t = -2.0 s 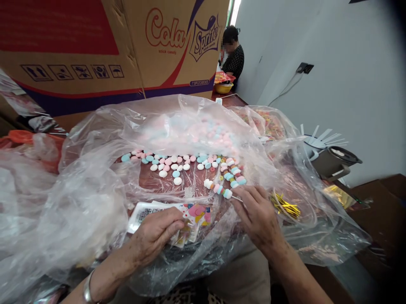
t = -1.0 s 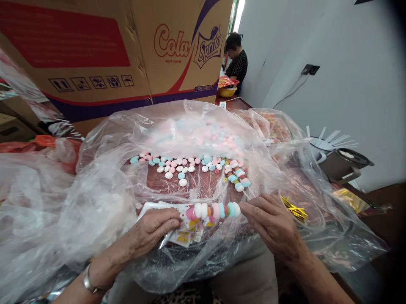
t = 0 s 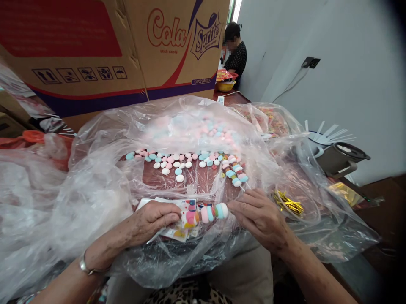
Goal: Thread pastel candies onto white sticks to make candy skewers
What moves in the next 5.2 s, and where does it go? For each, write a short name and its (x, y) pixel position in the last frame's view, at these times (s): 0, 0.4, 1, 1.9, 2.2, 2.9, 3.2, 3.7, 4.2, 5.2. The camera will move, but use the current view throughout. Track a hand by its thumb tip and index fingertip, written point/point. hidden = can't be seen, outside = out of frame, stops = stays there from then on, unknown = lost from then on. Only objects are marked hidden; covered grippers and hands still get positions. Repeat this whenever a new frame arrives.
pastel candy skewer: (208, 215) (203, 217) (189, 240) (189, 230) (192, 230) (188, 237) (195, 219) (184, 246) (181, 252) hidden
printed clear candy wrapper: (174, 219) (181, 224) (182, 245) (183, 234) (189, 231) (185, 241) (193, 221) (179, 251) (177, 257) hidden
left hand: (179, 216)/(178, 226) (193, 232)/(194, 232) (204, 225)/(201, 233) (189, 258)/(185, 245) (203, 243)/(201, 233) (201, 211)/(199, 230) (201, 205)/(196, 219) (201, 226)/(197, 229) (203, 232)/(197, 248) unknown
right hand: (234, 207)/(227, 209) (227, 209)/(219, 210) (202, 218)/(209, 226) (206, 217)/(208, 222) (202, 220)/(202, 224) (205, 213)/(199, 217) (194, 217)/(199, 210) (197, 226)/(195, 217) (209, 218)/(201, 225) (291, 195)/(287, 194)

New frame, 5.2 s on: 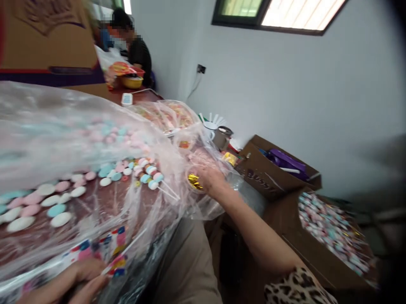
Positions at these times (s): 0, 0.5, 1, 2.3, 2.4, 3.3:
pastel candy skewer: hidden hidden (121, 272) (109, 289) (103, 300) (63, 227)
printed clear candy wrapper: hidden hidden (118, 278) (99, 300) outside (62, 224)
right hand: (197, 177)/(196, 178) (199, 177)/(195, 177) (160, 209)/(158, 218) (129, 253)/(133, 256) (127, 266)/(125, 271) (106, 235)/(104, 254)

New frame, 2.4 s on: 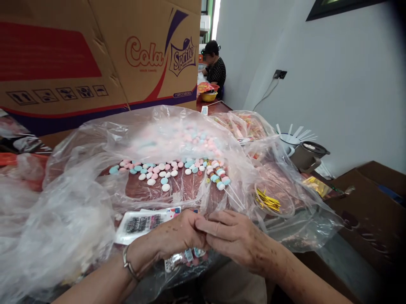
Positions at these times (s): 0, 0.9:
pastel candy skewer: (192, 254) (187, 191)
printed clear candy wrapper: (187, 257) (187, 190)
left hand: (209, 252)/(212, 249) (162, 181)/(189, 188)
right hand: (210, 241)/(204, 244) (202, 209)/(199, 222)

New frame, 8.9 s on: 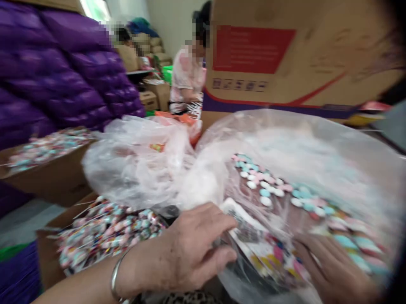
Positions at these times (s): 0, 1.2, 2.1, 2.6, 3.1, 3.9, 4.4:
pastel candy skewer: (349, 249) (349, 249) (353, 246) (345, 255) (388, 255) (340, 216) (348, 214)
printed clear candy wrapper: (254, 236) (254, 241) (262, 240) (250, 222) (247, 234) (236, 241) (236, 243)
left hand: (236, 253)/(244, 240) (302, 257)/(281, 266) (290, 250)/(278, 259) (272, 227)/(261, 235) (263, 238)/(250, 248) (241, 233)/(234, 250) (240, 234)/(233, 249)

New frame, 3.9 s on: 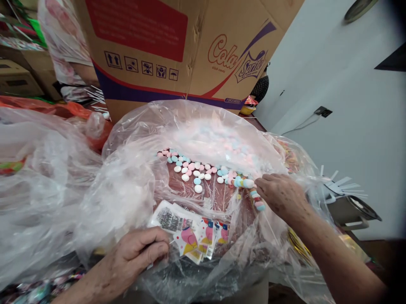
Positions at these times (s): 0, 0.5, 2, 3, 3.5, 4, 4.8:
pastel candy skewer: (240, 182) (243, 179) (238, 176) (233, 225) (228, 235) (221, 240) (223, 239)
printed clear candy wrapper: (174, 242) (175, 241) (175, 243) (192, 232) (197, 237) (207, 244) (205, 241)
left hand: (167, 242)/(164, 263) (167, 243)/(163, 262) (167, 243)/(163, 265) (189, 233)/(184, 245) (196, 240)/(189, 251) (221, 262)/(220, 247) (206, 253)/(211, 244)
right hand: (259, 186)/(262, 193) (260, 182)/(263, 190) (252, 173)/(254, 179) (270, 222)/(262, 227) (259, 228)/(252, 233) (249, 236)/(242, 246) (251, 239)/(245, 252)

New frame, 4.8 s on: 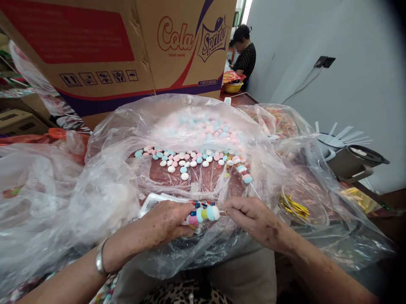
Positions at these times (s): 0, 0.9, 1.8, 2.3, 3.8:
pastel candy skewer: (203, 215) (202, 225) (195, 221) hidden (187, 198)
printed clear candy wrapper: (188, 220) (191, 226) (188, 223) (195, 236) (183, 193)
left hand: (190, 229)/(195, 221) (201, 252)/(207, 233) (194, 236)/(199, 225) (196, 225)/(204, 223) (195, 177)/(188, 186)
right hand: (226, 209)/(223, 221) (226, 220)/(223, 228) (219, 217)/(216, 227) (209, 221)/(211, 233) (202, 211)/(194, 217)

